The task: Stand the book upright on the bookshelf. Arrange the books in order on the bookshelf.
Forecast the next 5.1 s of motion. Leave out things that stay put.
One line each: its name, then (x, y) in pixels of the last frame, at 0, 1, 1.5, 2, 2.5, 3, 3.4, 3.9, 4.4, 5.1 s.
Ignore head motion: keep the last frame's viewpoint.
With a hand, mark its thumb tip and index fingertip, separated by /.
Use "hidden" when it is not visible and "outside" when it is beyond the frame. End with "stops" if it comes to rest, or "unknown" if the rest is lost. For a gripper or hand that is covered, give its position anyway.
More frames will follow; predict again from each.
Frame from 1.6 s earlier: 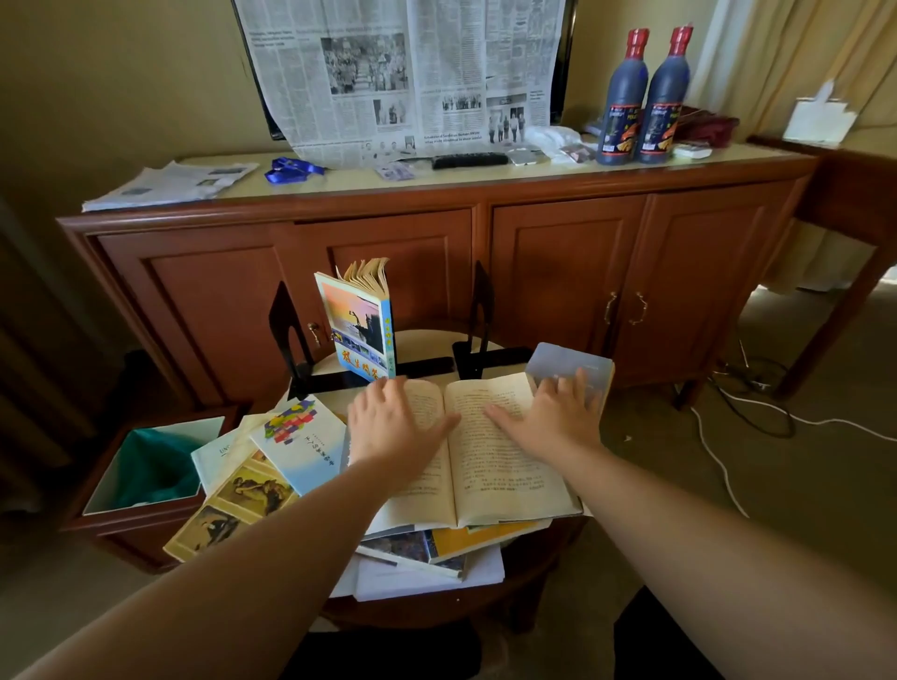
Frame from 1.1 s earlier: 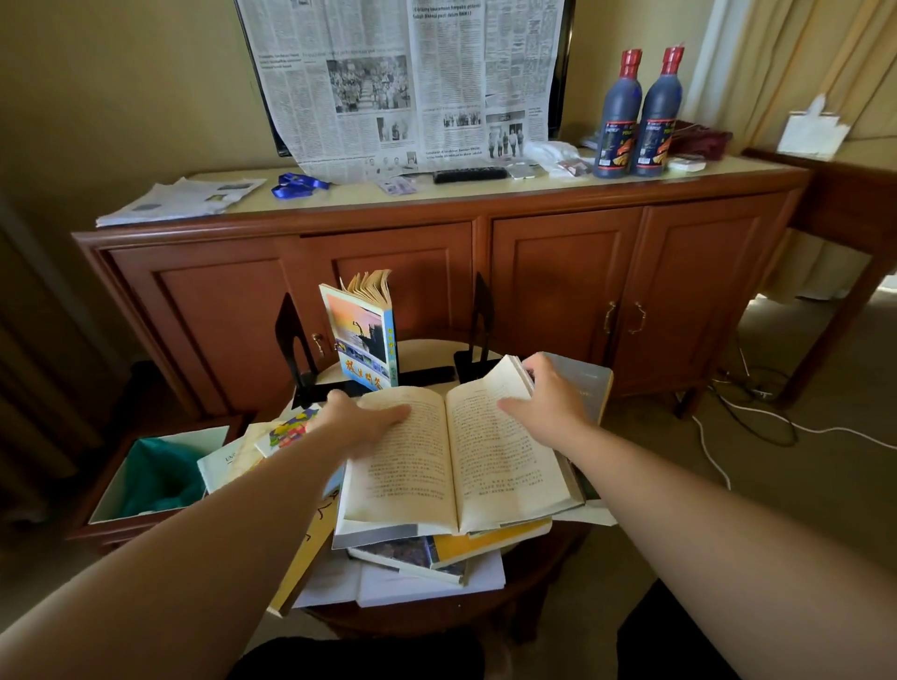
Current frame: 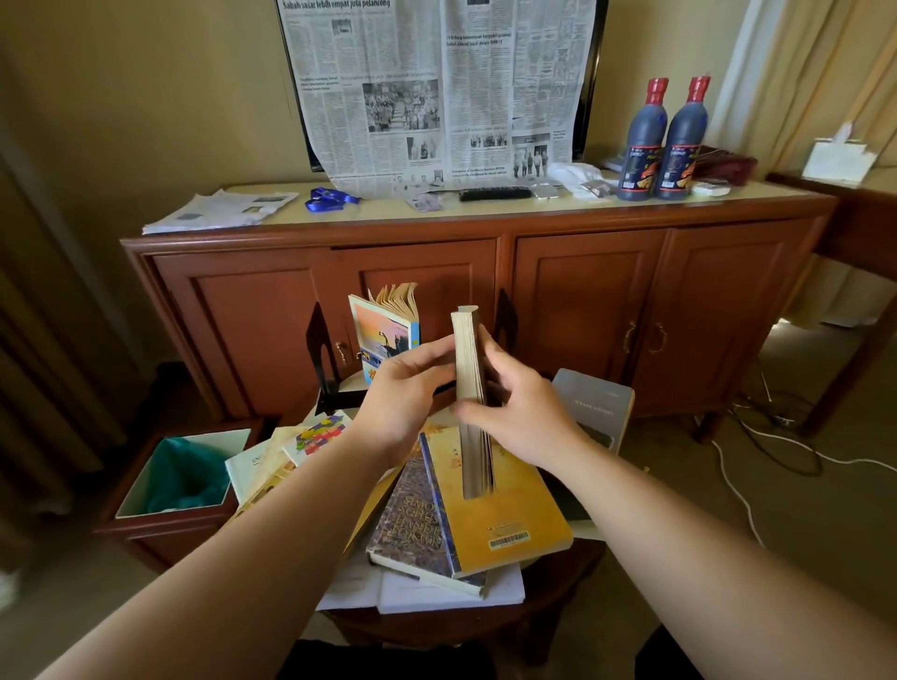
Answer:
gray paperback book: (472, 402) (415, 396) (324, 354) (375, 328) (400, 342) (406, 346) (396, 348) (391, 340) (390, 349) (413, 346)
book with colorful sunset cover: (385, 331) (385, 331) (386, 344) (403, 335) (414, 333) (421, 338) (421, 342) (414, 313) (411, 324) (421, 342)
yellow book with dark blue spine: (498, 498) (498, 498) (498, 498) (498, 498) (498, 498) (498, 498) (498, 498) (403, 389) (293, 310) (376, 299)
left hand: (451, 372)/(471, 341) (396, 410)/(407, 369) (322, 356)/(312, 336) (374, 339)/(365, 318) (413, 359)/(401, 317) (402, 372)/(402, 332) (442, 415)/(413, 438) (422, 409)/(395, 400) (313, 339)/(315, 341) (413, 374)/(403, 323)
right hand: (446, 409)/(478, 320) (445, 378)/(439, 352) (398, 368)/(403, 301) (373, 384)/(402, 300) (388, 360)/(397, 298) (402, 363)/(410, 308) (401, 364)/(408, 314) (400, 328)/(407, 314) (396, 321)/(404, 315) (442, 358)/(403, 309)

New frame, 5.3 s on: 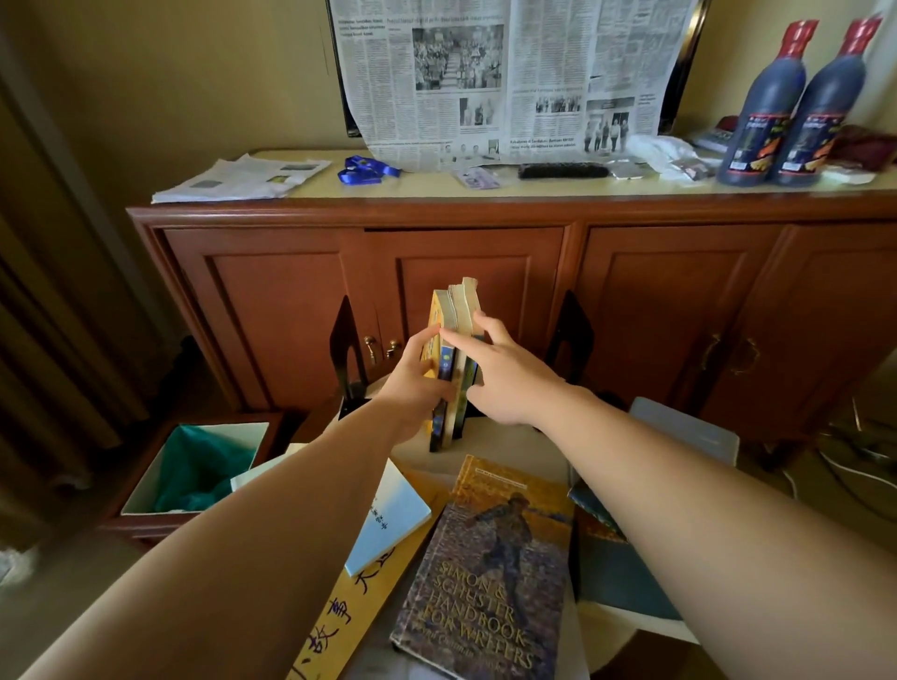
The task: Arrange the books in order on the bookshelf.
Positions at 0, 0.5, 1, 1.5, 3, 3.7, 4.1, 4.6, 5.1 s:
book with colorful sunset cover: (471, 365) (467, 366) (466, 343) (470, 345) (460, 355) (458, 364) (462, 366) (470, 360) (460, 310)
yellow book with dark blue spine: (440, 370) (436, 370) (427, 374) (431, 370) (423, 374) (433, 372) (435, 373) (437, 376) (420, 377)
Simon & Schuster hardcover handbook: (491, 572) (491, 572) (483, 591) (490, 582) (358, 355) (408, 354) (415, 364) (420, 367) (407, 368)
left hand: (450, 405)/(447, 330) (447, 418)/(438, 352) (514, 496)/(456, 494) (508, 499)/(458, 467) (355, 305)/(322, 301) (426, 299)/(395, 305) (413, 322)/(406, 303) (418, 320)/(414, 323) (383, 376)/(387, 379)
right hand: (483, 387)/(443, 322) (483, 390)/(439, 325) (473, 393)/(430, 327) (482, 388)/(439, 326) (456, 399)/(431, 328) (455, 392)/(431, 322) (460, 390)/(427, 308) (456, 396)/(436, 316) (430, 391)/(418, 323)

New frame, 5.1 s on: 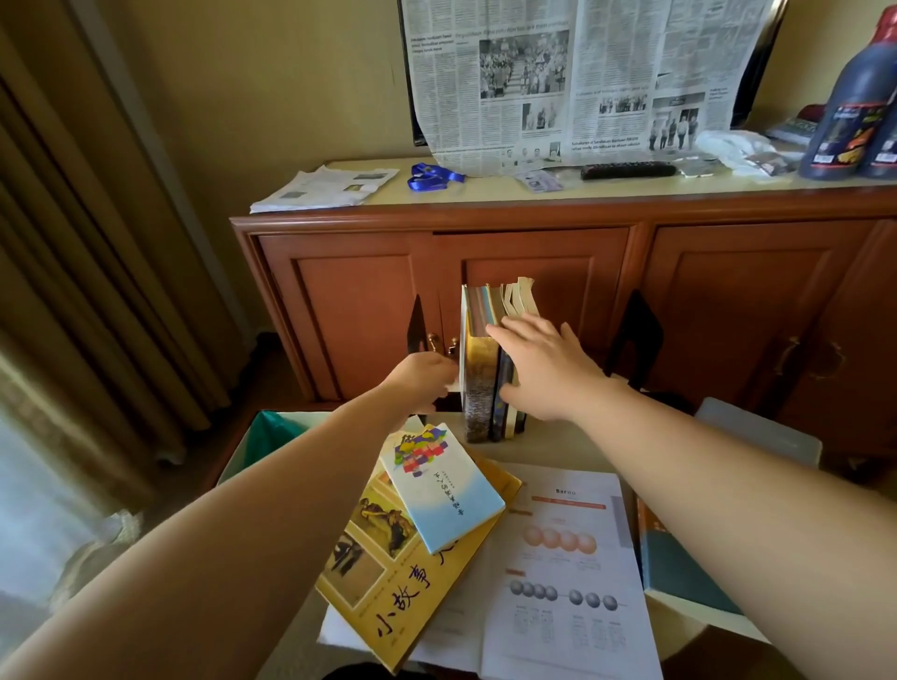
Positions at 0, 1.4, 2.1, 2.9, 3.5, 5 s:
gray paperback book: (513, 358) (514, 304) stops
yellow book with dark blue spine: (500, 367) (502, 315) stops
small light blue book with colorful blocks: (442, 485) (561, 547) (568, 534) stops
large yellow book with four cover pictures: (399, 554) (416, 535) (417, 517) (410, 344) (456, 341) (457, 354)
cream book with businessman on cover: (375, 465) (375, 465) (375, 465) (375, 465) (375, 465) (387, 448)
left hand: (455, 369)/(458, 372) (435, 511)/(376, 481) (393, 481)/(404, 459) (399, 323)/(406, 306) (448, 314)/(467, 324) (387, 394)/(387, 379)
right hand: (500, 383)/(489, 320) (569, 534)/(583, 536) (452, 484)/(465, 463) (483, 388)/(469, 322) (475, 395)/(478, 317) (482, 392)/(474, 303)

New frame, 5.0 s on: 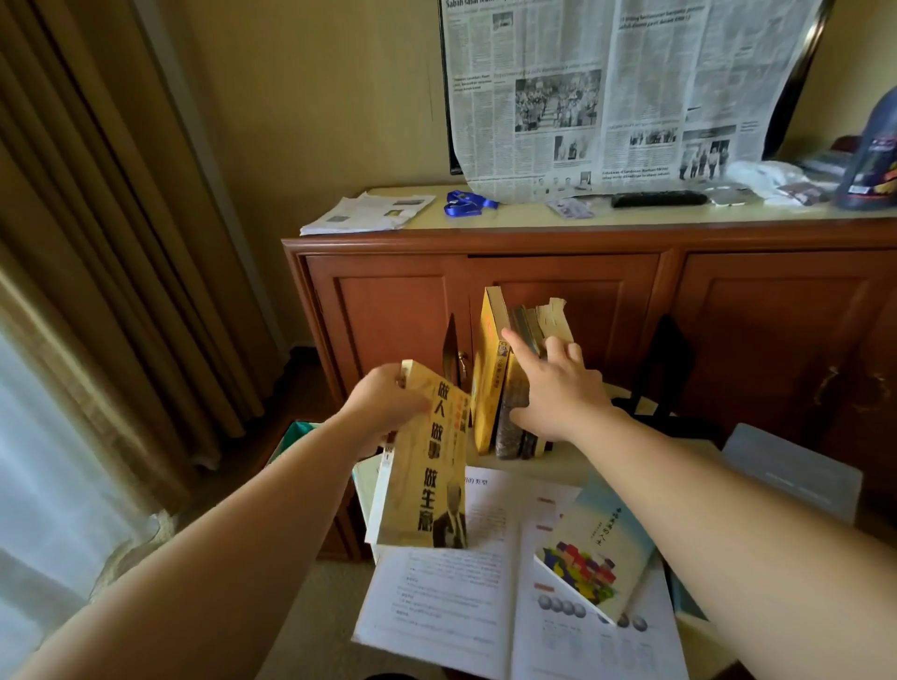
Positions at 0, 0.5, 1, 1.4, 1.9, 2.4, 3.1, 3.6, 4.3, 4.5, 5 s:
small light blue book with colorful blocks: (598, 550) (598, 550) (598, 550) (598, 550) (598, 550) (600, 555) (749, 478) (756, 507) (764, 495) stops
cream book with businessman on cover: (425, 456) (462, 369) (482, 368) (486, 371) (471, 375) (465, 387) stops
orange book with white illustrated pages: (516, 578) (516, 578) (516, 578) (516, 578) (516, 578) (516, 578) (506, 568) (507, 567) (515, 562) (556, 574) (583, 577)
left hand: (424, 406)/(424, 391) (448, 320)/(450, 318) (486, 355)/(486, 353) (495, 357)/(488, 352) (496, 431)/(482, 421) (582, 563)/(558, 541) (630, 611)/(595, 515) (578, 583)/(541, 518) (440, 546)/(405, 517) (493, 512)/(500, 494) outside/(561, 565)
right hand: (514, 408)/(508, 323) (520, 407)/(511, 322) (531, 402)/(515, 322) (521, 398)/(514, 317) (567, 478)/(576, 445) (594, 573)/(631, 531) (796, 486)/(799, 497) (755, 518)/(790, 513) (621, 631)/(670, 635) (631, 633)/(671, 629) (641, 669)/(670, 613)

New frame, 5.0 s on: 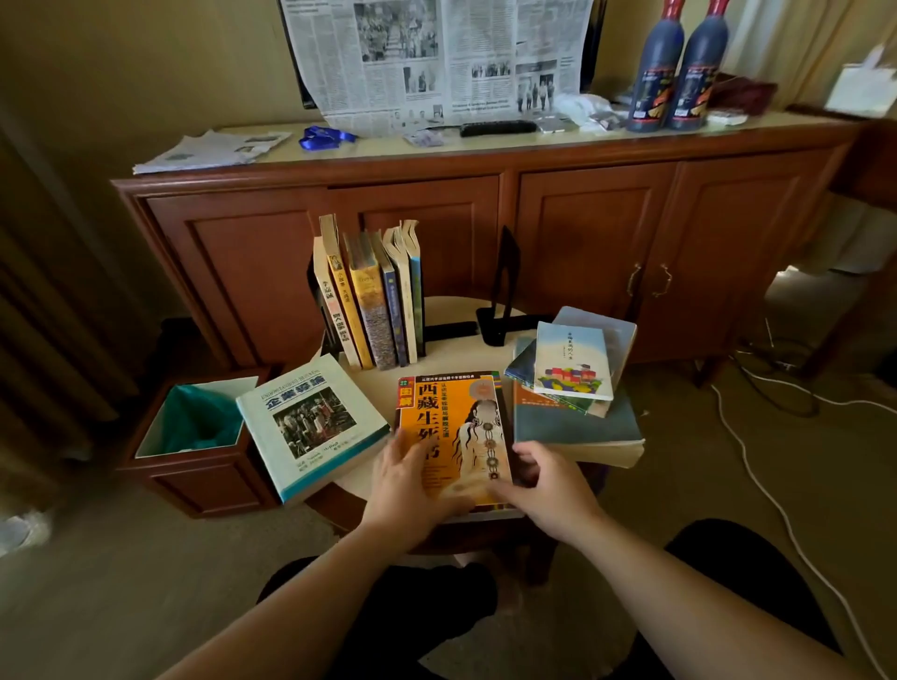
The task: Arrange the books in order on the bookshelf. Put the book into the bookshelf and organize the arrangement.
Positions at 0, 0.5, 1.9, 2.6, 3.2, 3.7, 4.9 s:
gray paperback book: (404, 294) (404, 294) (404, 294) (404, 294) (408, 257) (417, 249) (399, 253)
book with colorful sunset cover: (416, 289) (416, 289) (416, 289) (416, 289) (421, 251) (429, 248) (418, 251)
large yellow book with four cover pictures: (345, 292) (345, 292) (345, 292) (349, 286) (362, 285) (371, 287) (363, 284)
cream book with businessman on cover: (332, 303) (332, 303) (332, 303) (336, 297) (350, 297) (361, 274) (350, 292)
orange book with white illustrated pages: (453, 442) (450, 450) (297, 356) (267, 348) (302, 281) (334, 251) (336, 279)
left hand: (474, 496)/(429, 430) (440, 460)/(365, 430) (282, 370)/(251, 312) (265, 361)/(230, 308) (309, 298)/(273, 239) (347, 263)/(311, 221) (339, 287)/(348, 307)
right hand: (486, 481)/(510, 444) (485, 491)/(511, 443) (302, 386)/(337, 298) (331, 323)/(328, 270) (368, 316)/(344, 269) (373, 312)/(355, 265) (370, 306)/(329, 237)

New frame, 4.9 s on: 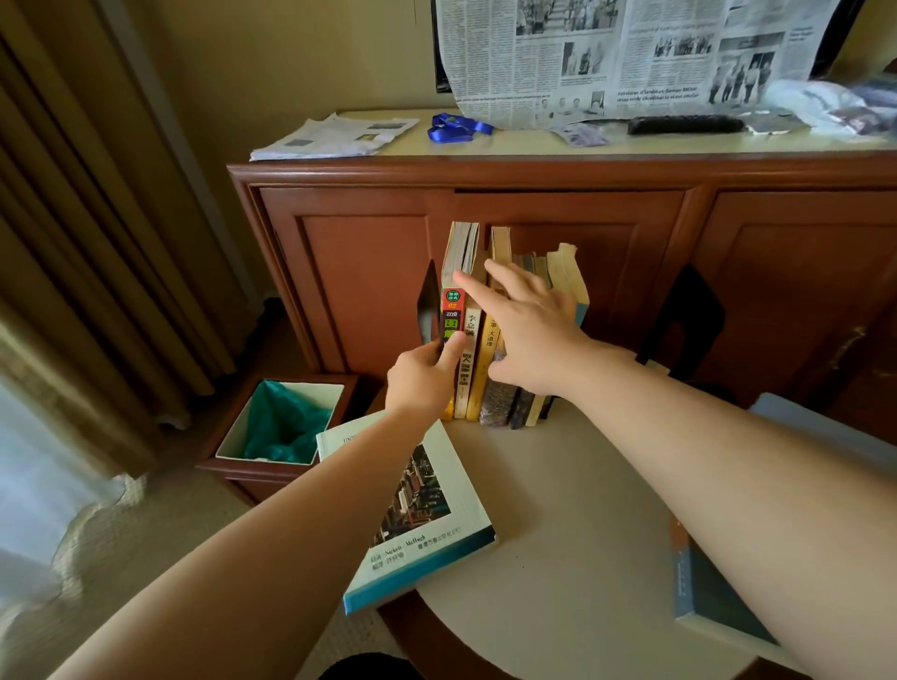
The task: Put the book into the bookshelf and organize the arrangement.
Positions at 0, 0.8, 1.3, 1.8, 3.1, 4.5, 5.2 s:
gray paperback book: (545, 294) (546, 307) (547, 343) (547, 343) (547, 343) (547, 343) (526, 361)
book with colorful sunset cover: (572, 294) (565, 300) (563, 333) (563, 333) (563, 333) (563, 333) (541, 338)
yellow book with dark blue spine: (527, 365) (522, 355) (530, 359) (530, 359) (530, 359) (530, 359) (512, 383)
Simon & Schuster hardcover handbook: (505, 365) (495, 354) (499, 352) (499, 352) (499, 352) (499, 352) (489, 381)
small light blue book with colorful blocks: (797, 474) (797, 474) (797, 474) (797, 474) (720, 479) (593, 362) (567, 322)
large yellow book with four cover pictures: (489, 329) (469, 331) (472, 320) stops
cream book with businessman on cover: (471, 336) (453, 346) (453, 332) stops
orange book with white illustrated pages: (455, 315) (435, 323) stops
white and teal textbook with city photo: (409, 505) (409, 505) (399, 488) (445, 522) (508, 545) stops
left hand: (459, 329)/(462, 350) (425, 350)/(438, 340) (390, 496)/(327, 466) (390, 490)/(388, 494) (729, 543)/(713, 544) (548, 332)/(565, 311) (517, 339)/(549, 294)
right hand: (496, 363)/(459, 266) (492, 346)/(433, 269) (432, 521)/(438, 451) (473, 563)/(494, 499) (747, 616)/(739, 556) (603, 395)/(608, 395) (574, 368)/(588, 389)

